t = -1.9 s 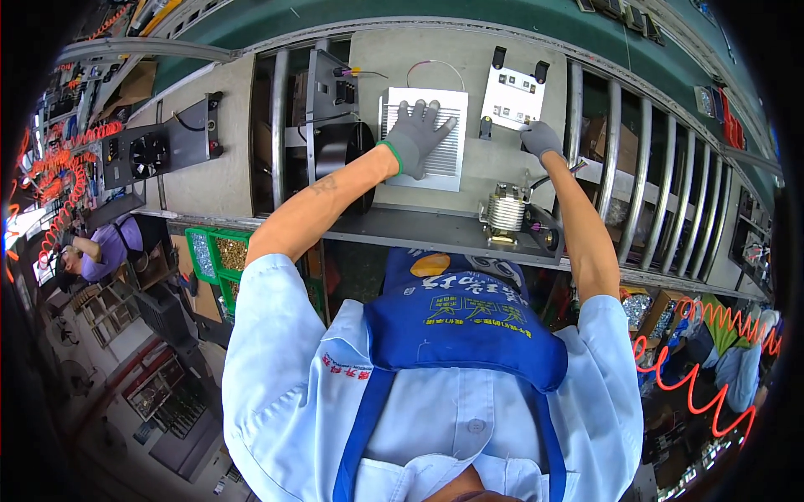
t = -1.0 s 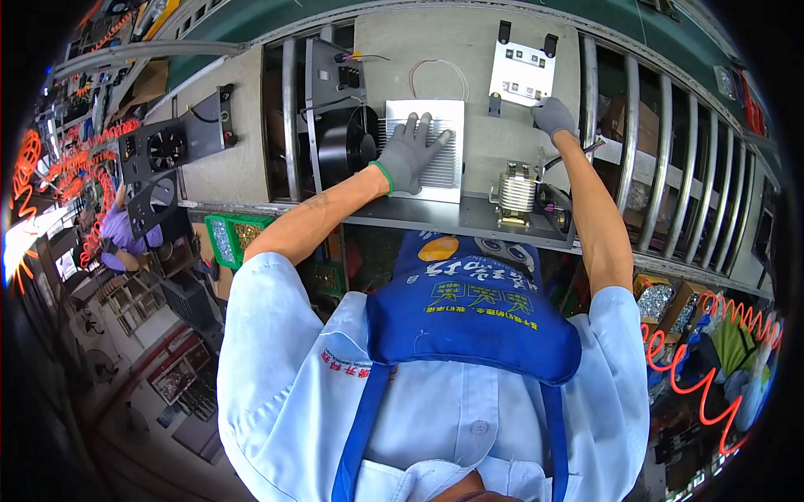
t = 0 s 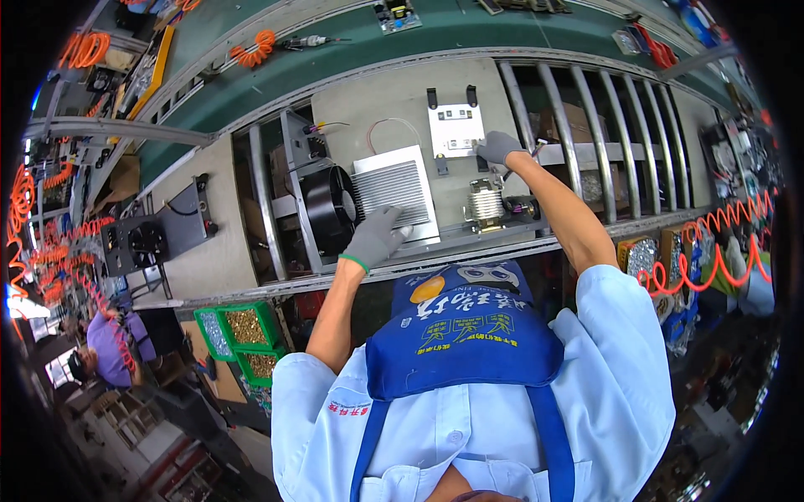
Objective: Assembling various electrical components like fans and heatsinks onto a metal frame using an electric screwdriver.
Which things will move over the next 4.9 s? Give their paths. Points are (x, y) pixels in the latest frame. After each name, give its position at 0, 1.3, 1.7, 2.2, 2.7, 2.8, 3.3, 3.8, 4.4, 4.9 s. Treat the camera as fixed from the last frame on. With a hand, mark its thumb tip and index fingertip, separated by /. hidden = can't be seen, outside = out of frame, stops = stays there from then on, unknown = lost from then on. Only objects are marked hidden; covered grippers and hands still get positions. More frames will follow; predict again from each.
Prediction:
grey metal frame with fan: (415, 247) (436, 243) (435, 245) (440, 239) (414, 245) stops
silver power screwdriver: hidden hidden hidden hidden hidden hidden hidden (474, 305) (418, 313) (414, 324)
left hand: (409, 228)/(400, 209) (397, 220)/(416, 164) (393, 227)/(414, 171) (408, 208)/(402, 167) (367, 278)/(352, 267) (366, 293)/(352, 284) (298, 330)/(294, 330) (267, 317)/(257, 311) (253, 325)/(253, 321) (354, 281)/(363, 281)
right hand: (478, 150)/(489, 146) (517, 198)/(522, 190) (521, 196)/(524, 192) (555, 207)/(566, 195) (564, 257)/(565, 262) (565, 249)/(563, 256) (557, 292)/(559, 286) (480, 322)/(485, 309) (428, 336)/(431, 318) (421, 349)/(429, 329)

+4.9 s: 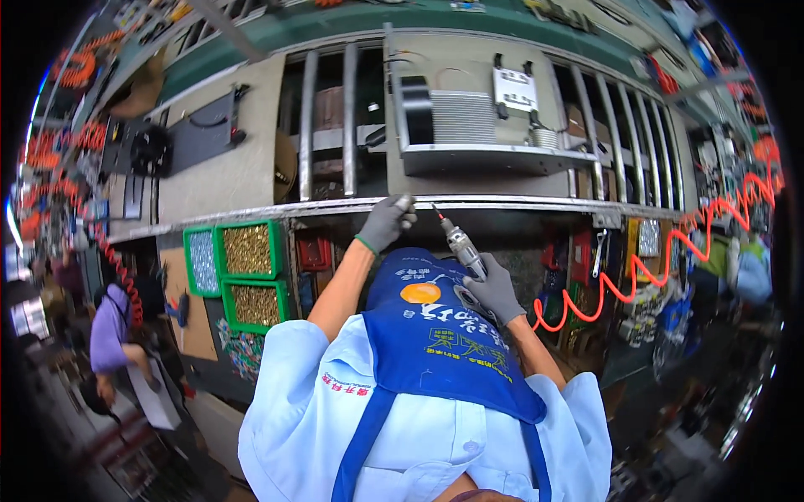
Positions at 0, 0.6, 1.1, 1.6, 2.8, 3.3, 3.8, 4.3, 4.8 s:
finned aluminium heatsink: (462, 119) (462, 119) (473, 123) (456, 138) (456, 139) (461, 140) (472, 129) (478, 121) (478, 121)
silver power screwdriver: (465, 250) (499, 264) (486, 222) (481, 223) (480, 238) (485, 238) (486, 229) (505, 247) (508, 255)
left hand: (406, 197)/(413, 201) (487, 212)/(485, 216) (487, 117)/(483, 117) (478, 115)/(458, 109) (495, 123)/(472, 122) (499, 123)/(477, 122) (498, 99)/(489, 104) (488, 186)/(491, 196) (495, 202)/(494, 212)
right hand: (471, 278)/(479, 259) (497, 291)/(500, 278) (479, 237)/(488, 235) (474, 236)/(481, 238) (472, 243)/(481, 246) (475, 242)/(485, 245) (478, 242)/(489, 242) (498, 269)/(507, 264) (504, 281)/(510, 275)

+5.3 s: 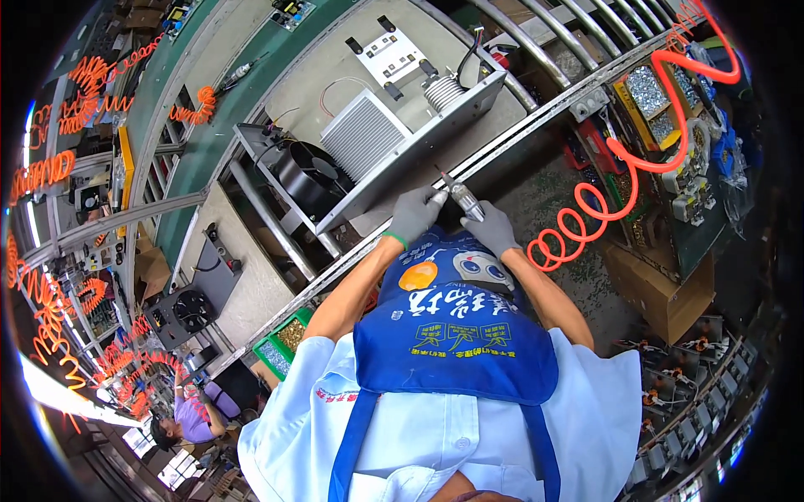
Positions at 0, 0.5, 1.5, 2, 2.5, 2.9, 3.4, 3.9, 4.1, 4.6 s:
silver power screwdriver: (465, 200) (464, 195) (478, 223) (466, 247) (433, 228) (422, 224) (419, 228) (419, 227) (418, 227) (427, 226)
left hand: (439, 190)/(435, 195) (388, 144)/(367, 140) (410, 183)/(421, 187) (413, 207)/(422, 211) (406, 228)/(406, 225) (372, 163)/(358, 150) (376, 169)/(363, 150) stops
right hand: (466, 221)/(477, 214) (463, 212)/(474, 206) (480, 250)/(490, 237) (475, 272)/(484, 256) (437, 251)/(447, 240) (422, 244)/(434, 236) (417, 244)/(429, 238) (417, 243)/(429, 238) (417, 243)/(429, 236) (427, 244)/(438, 235)

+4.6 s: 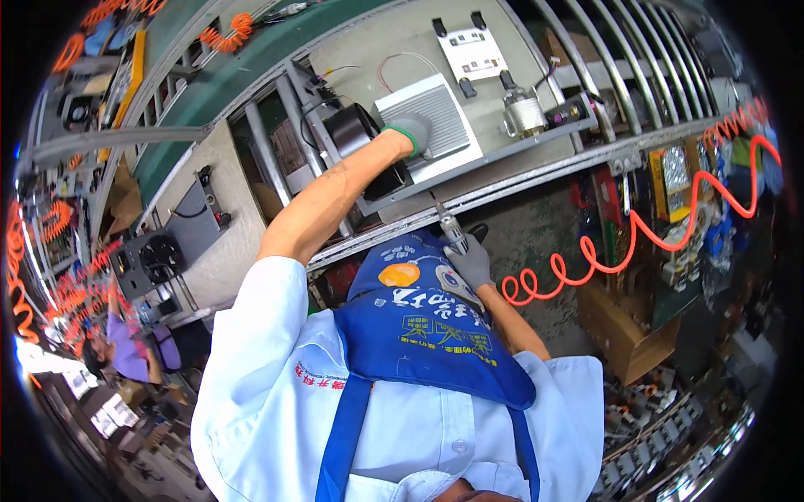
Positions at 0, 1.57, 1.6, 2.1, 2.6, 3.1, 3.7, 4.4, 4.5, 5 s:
silver power screwdriver: (452, 231) (470, 248) (463, 252) (365, 321) (362, 342) (362, 338) (366, 322) (442, 206) (464, 177) (530, 47)
small wired circuit board: hidden hidden hidden hidden hidden hidden (327, 397) (338, 209) (364, 171) (494, 110)
left hand: (429, 157)/(420, 136) (298, 304)/(297, 303) (297, 304)/(296, 304) (319, 332)/(323, 327) (320, 355)/(330, 352) (331, 378)/(338, 373) (325, 396)/(325, 394) (347, 220)/(337, 206) (367, 187)/(361, 172) (489, 94)/(486, 97)
right hand: (449, 249)/(459, 242) (474, 264)/(485, 258) (469, 269)/(480, 263) (386, 338)/(383, 320) (383, 357)/(377, 338) (380, 353)/(377, 337) (385, 341)/(382, 323) (468, 241)/(461, 202) (495, 215)/(488, 179) (550, 79)/(552, 64)

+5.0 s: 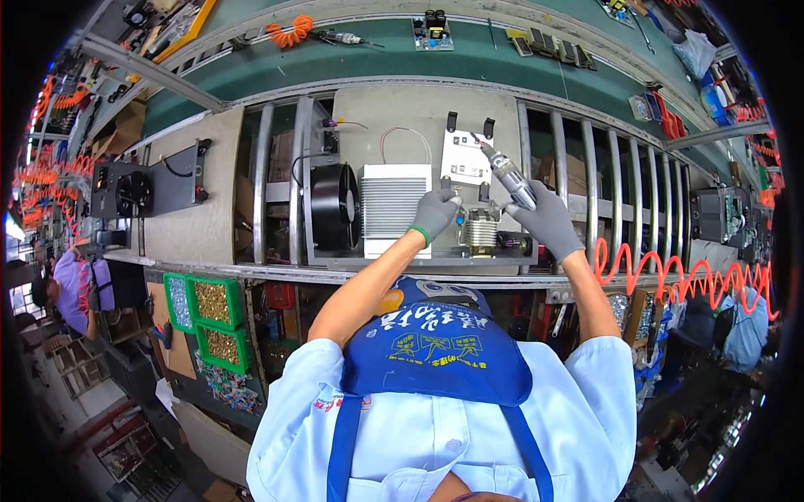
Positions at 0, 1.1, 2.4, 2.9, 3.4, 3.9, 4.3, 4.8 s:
silver power screwdriver: (510, 177) (501, 193) (487, 173) (474, 168) (462, 166) (463, 159) (460, 177) (385, 251)
small wired circuit board: (459, 213) (449, 175) hidden hidden hidden hidden hidden hidden
left hand: (461, 199)/(458, 199) (452, 174)/(452, 175) (456, 181)/(455, 185) (468, 191)/(464, 196) (469, 188)/(465, 196) (474, 182)/(464, 189) (399, 179)/(407, 175) (310, 234)/(325, 235)
right hand: (511, 211)/(522, 197) (509, 217)/(517, 202) (504, 185)/(506, 172) (490, 175)/(490, 172) (476, 173)/(477, 170) (471, 162)/(475, 161) (478, 191)/(487, 169) (408, 274)/(412, 253)

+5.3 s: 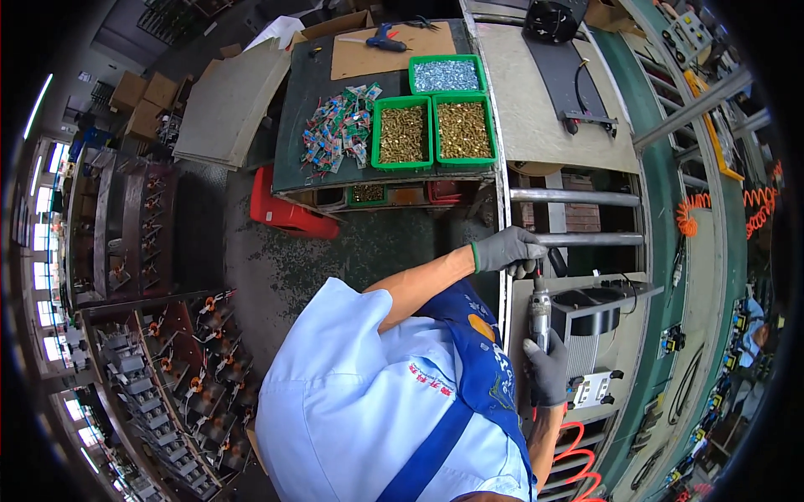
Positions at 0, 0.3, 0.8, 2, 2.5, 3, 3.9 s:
silver power screwdriver: (540, 316) (533, 289) (536, 306) (575, 418) (596, 413) (603, 401) (609, 385)
small wired circuit board: hidden hidden (345, 162) (604, 364) (589, 381) hidden hidden
left hand: (541, 253)/(537, 264) (370, 159)/(372, 164) (342, 158)/(346, 159) (604, 362)/(610, 364) (592, 381)/(595, 376) (581, 382)/(584, 378) (580, 380)/(579, 377)
right hand: (527, 344)/(532, 341) (516, 312)/(522, 308) (518, 327)/(524, 324) (557, 433)/(567, 425) (584, 423)/(589, 425) (599, 414)/(601, 412) (609, 395)/(606, 394)

